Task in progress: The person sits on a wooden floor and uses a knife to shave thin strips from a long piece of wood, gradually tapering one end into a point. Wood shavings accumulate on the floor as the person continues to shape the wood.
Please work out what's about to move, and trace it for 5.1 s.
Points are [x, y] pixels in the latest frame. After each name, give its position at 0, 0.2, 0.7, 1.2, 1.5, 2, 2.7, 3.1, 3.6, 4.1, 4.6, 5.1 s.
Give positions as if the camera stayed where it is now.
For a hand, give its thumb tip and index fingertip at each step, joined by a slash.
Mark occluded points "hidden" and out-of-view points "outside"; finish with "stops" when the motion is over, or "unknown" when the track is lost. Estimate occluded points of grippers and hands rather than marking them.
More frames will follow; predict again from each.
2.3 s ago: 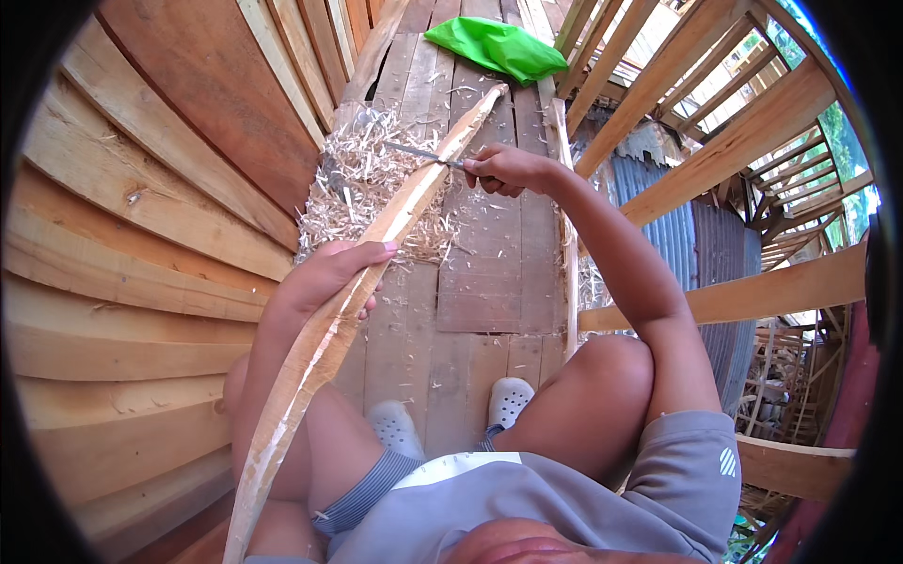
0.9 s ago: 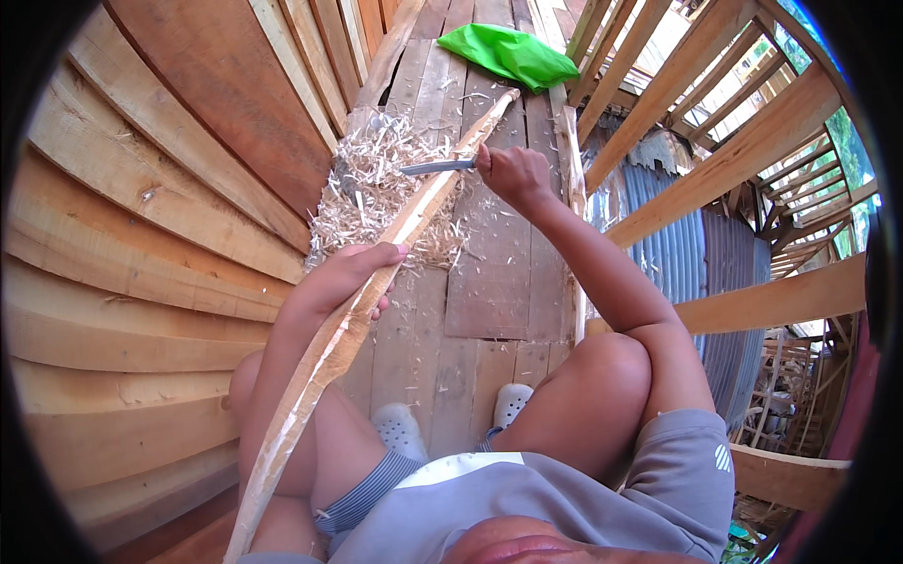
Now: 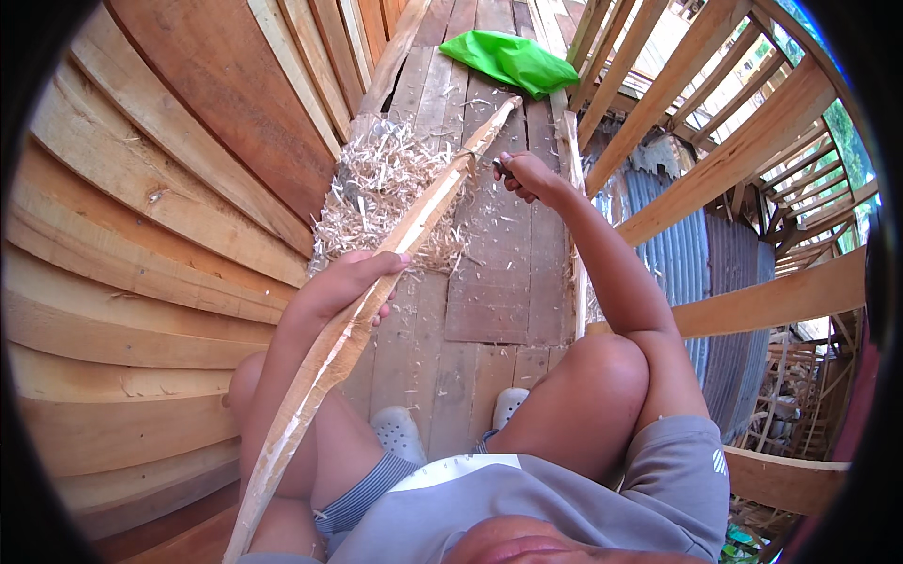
knife with dark handle: [488, 162] [477, 158] [453, 164] [540, 137] [469, 98] [456, 158] [422, 204] [440, 186] [405, 202] [460, 180] stops
right hand: [502, 156]/[501, 176] [496, 165]/[501, 182] [461, 174]/[482, 189] [552, 120]/[536, 143] [471, 126]/[483, 134] [475, 170]/[489, 184] [469, 193]/[486, 206] [475, 179]/[492, 199] [440, 190]/[464, 211] [492, 174]/[506, 199] [485, 172]/[502, 196] [489, 161]/[508, 176]

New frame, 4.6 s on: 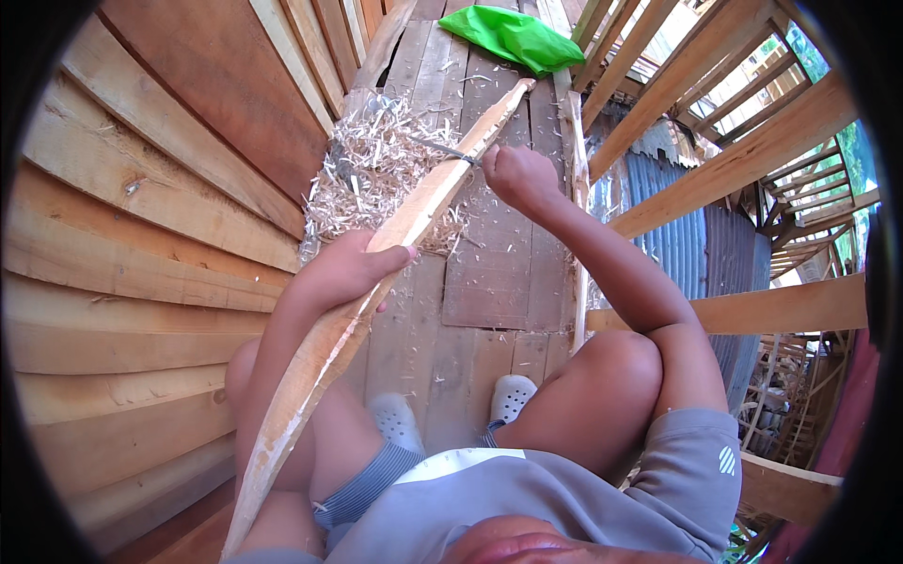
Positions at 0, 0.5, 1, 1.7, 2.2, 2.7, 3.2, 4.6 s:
long tapered piece of wood: [374, 282] [377, 280] [378, 284] [379, 292] [369, 278] [362, 292] [364, 285] [356, 292]
knife with dark handle: [457, 154] [458, 154] [430, 195] [452, 171] [476, 160] [459, 198] [453, 180] [410, 212]
left hand: [416, 253]/[398, 267] [418, 247]/[403, 263] [423, 258]/[408, 264] [420, 263]/[401, 264] [408, 275]/[395, 258] [395, 278]/[383, 261] [398, 278]/[380, 253] [389, 281]/[382, 270]
right hand: [488, 152]/[505, 177] [493, 140]/[512, 156] [462, 179]/[487, 204] [492, 168]/[501, 178] [493, 177]/[515, 185] [476, 231]/[495, 238] [480, 170]/[507, 194] [453, 194]/[477, 221]

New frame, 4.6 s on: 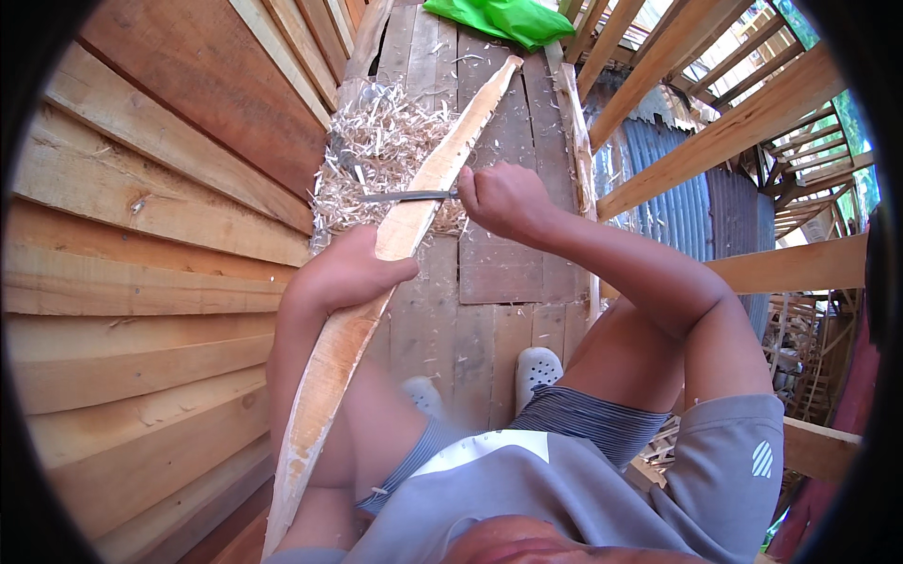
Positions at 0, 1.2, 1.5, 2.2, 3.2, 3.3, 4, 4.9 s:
knife with dark handle: [423, 195] [486, 120] [490, 114] [428, 181] [433, 158] [434, 161] [450, 158] [425, 188]
left hand: [411, 265]/[401, 255] [409, 271]/[403, 251] [399, 269]/[389, 247] [395, 274]/[387, 257] [405, 251]/[399, 247] [405, 253]/[400, 250] [414, 261]/[405, 250] [402, 261]/[395, 250]
right hand: [465, 174]/[490, 198] [511, 129]/[528, 152] [524, 138]/[532, 148] [470, 150]/[491, 174] [472, 152]/[491, 177] [472, 156]/[491, 182] [479, 152]/[494, 175] [483, 150]/[498, 172]

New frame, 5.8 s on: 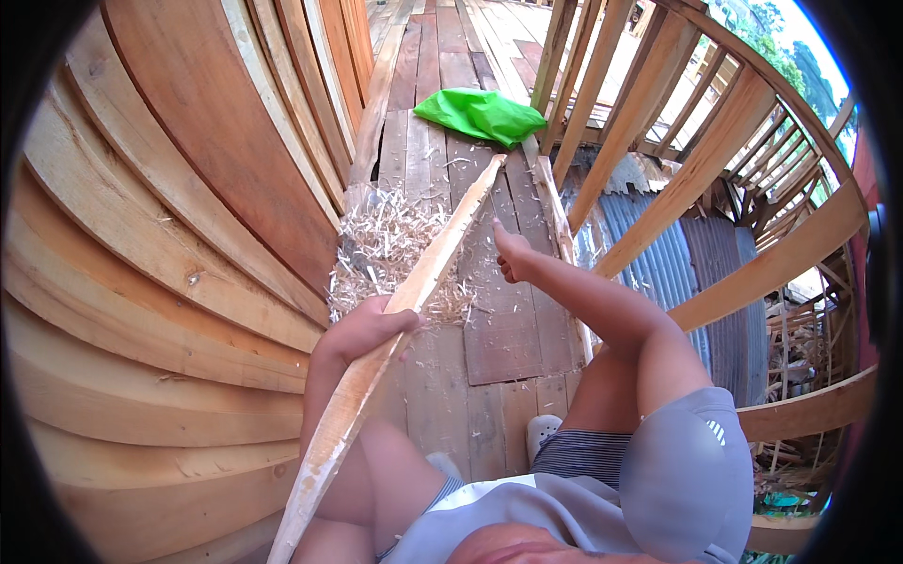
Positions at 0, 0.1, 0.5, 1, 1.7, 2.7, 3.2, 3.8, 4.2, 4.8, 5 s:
long tapered piece of wood: [389, 333] [396, 323] [410, 332] [400, 342] [406, 346] [401, 353] [403, 356] [392, 356] [398, 358] [378, 358] [382, 350]
knife with dark handle: [491, 216] [485, 221] [468, 206] [431, 255] [447, 250] [463, 207] [439, 245] [445, 216] [487, 201] [406, 265] [438, 237]
left hand: [420, 318]/[414, 318] [422, 302]/[417, 313] [430, 293]/[447, 318] [423, 281]/[446, 301] [425, 295]/[448, 307] [416, 301]/[437, 313] [415, 303]/[438, 312] [402, 287]/[430, 315] [409, 293]/[440, 318] [389, 296]/[423, 316] [394, 290]/[428, 308]
right hand: [489, 217]/[494, 250] [481, 220]/[484, 252] [460, 210]/[463, 246] [465, 237]/[484, 267] [468, 237]/[489, 258] [480, 200]/[504, 223] [460, 229]/[482, 250] [470, 202]/[494, 220] [507, 206]/[519, 222] [440, 245]/[464, 263] [463, 225]/[481, 244]

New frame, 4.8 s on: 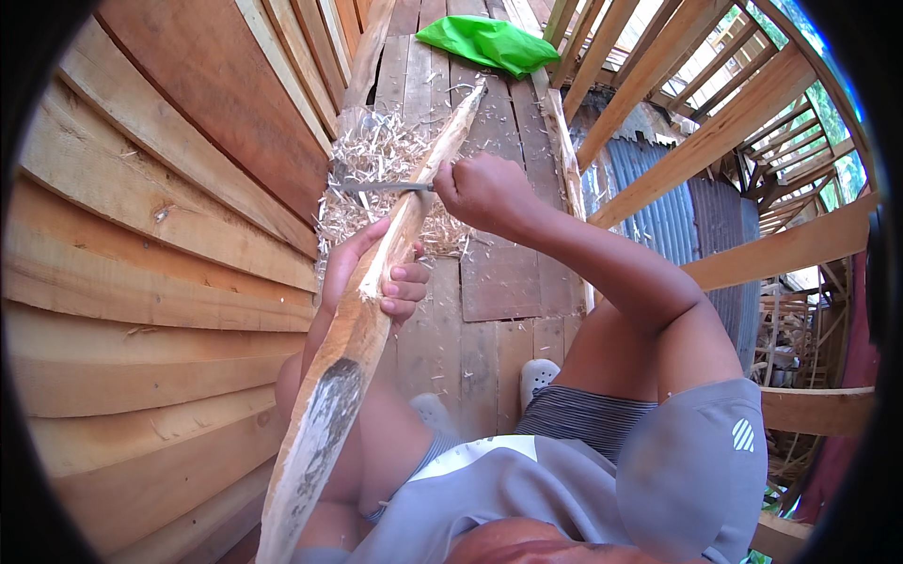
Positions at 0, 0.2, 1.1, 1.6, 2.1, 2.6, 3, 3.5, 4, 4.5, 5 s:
long tapered piece of wood: [367, 293] [372, 283] [382, 296] [382, 294] [379, 284] [390, 283] [399, 299] [395, 291] [375, 271] [358, 275] [357, 284]
knife with dark handle: [404, 186] [441, 157] [475, 137] [452, 162] [439, 166] [448, 156] [462, 175] [458, 137] [422, 165] [407, 181] [411, 188]
left hand: [382, 220]/[422, 244] [388, 214]/[427, 236] [403, 219]/[433, 248] [419, 223]/[424, 253] [415, 217]/[422, 240] [429, 205]/[435, 233] [433, 219]/[432, 244] [426, 215]/[434, 245] [459, 266]/[494, 280] [811, 394]/[768, 395] [778, 411]/[746, 392]
right hand: [444, 165]/[470, 188] [471, 146]/[490, 168] [508, 145]/[520, 160] [490, 155]/[501, 176] [475, 150]/[493, 170] [479, 139]/[500, 158] [481, 182]/[514, 192] [484, 170]/[486, 145] [443, 181]/[450, 155] [436, 192]/[441, 166] [435, 192]/[443, 174]

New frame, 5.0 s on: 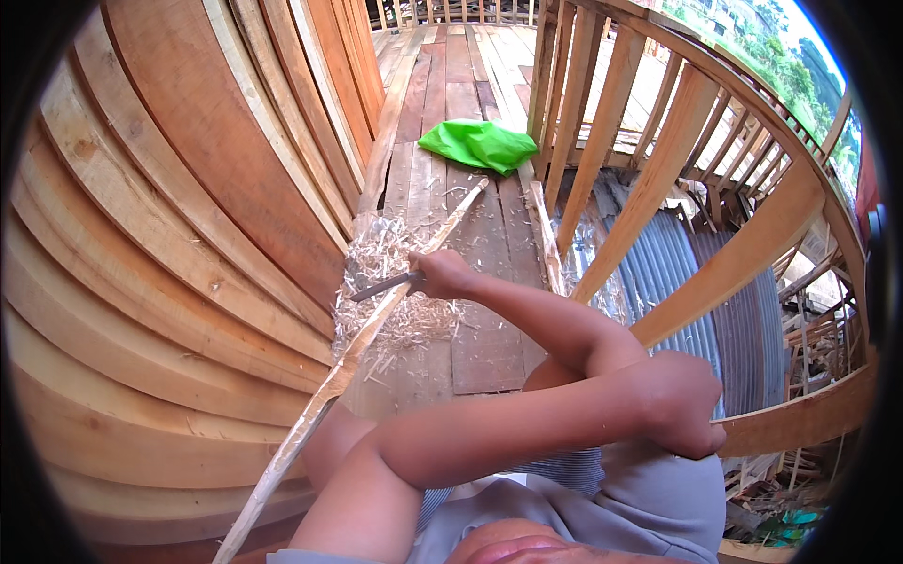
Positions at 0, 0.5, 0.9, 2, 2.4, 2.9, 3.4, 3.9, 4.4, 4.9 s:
long tapered piece of wood: [353, 355] [367, 365] [367, 328] [362, 352] stops
knife with dark handle: [392, 283] [396, 294] [404, 254] [423, 270] [415, 262] [413, 258] [413, 257] [434, 248] [417, 261] [424, 260]
left hand: [710, 428]/[672, 416] [661, 395]/[647, 387] [432, 337]/[449, 336] [383, 294]/[399, 314] [382, 292]/[400, 312] [378, 301]/[390, 319] [379, 305]/[392, 323] [377, 302]/[394, 323] [378, 307]/[391, 322] [379, 314]/[393, 322]
right hand: [411, 285]/[417, 272] [415, 295]/[419, 279] [426, 268]/[432, 248] [447, 287]/[459, 287] [438, 269]/[451, 276] [433, 256]/[451, 270] [432, 255]/[453, 273] [448, 249]/[463, 263] [436, 253]/[454, 270] [444, 245]/[460, 261]

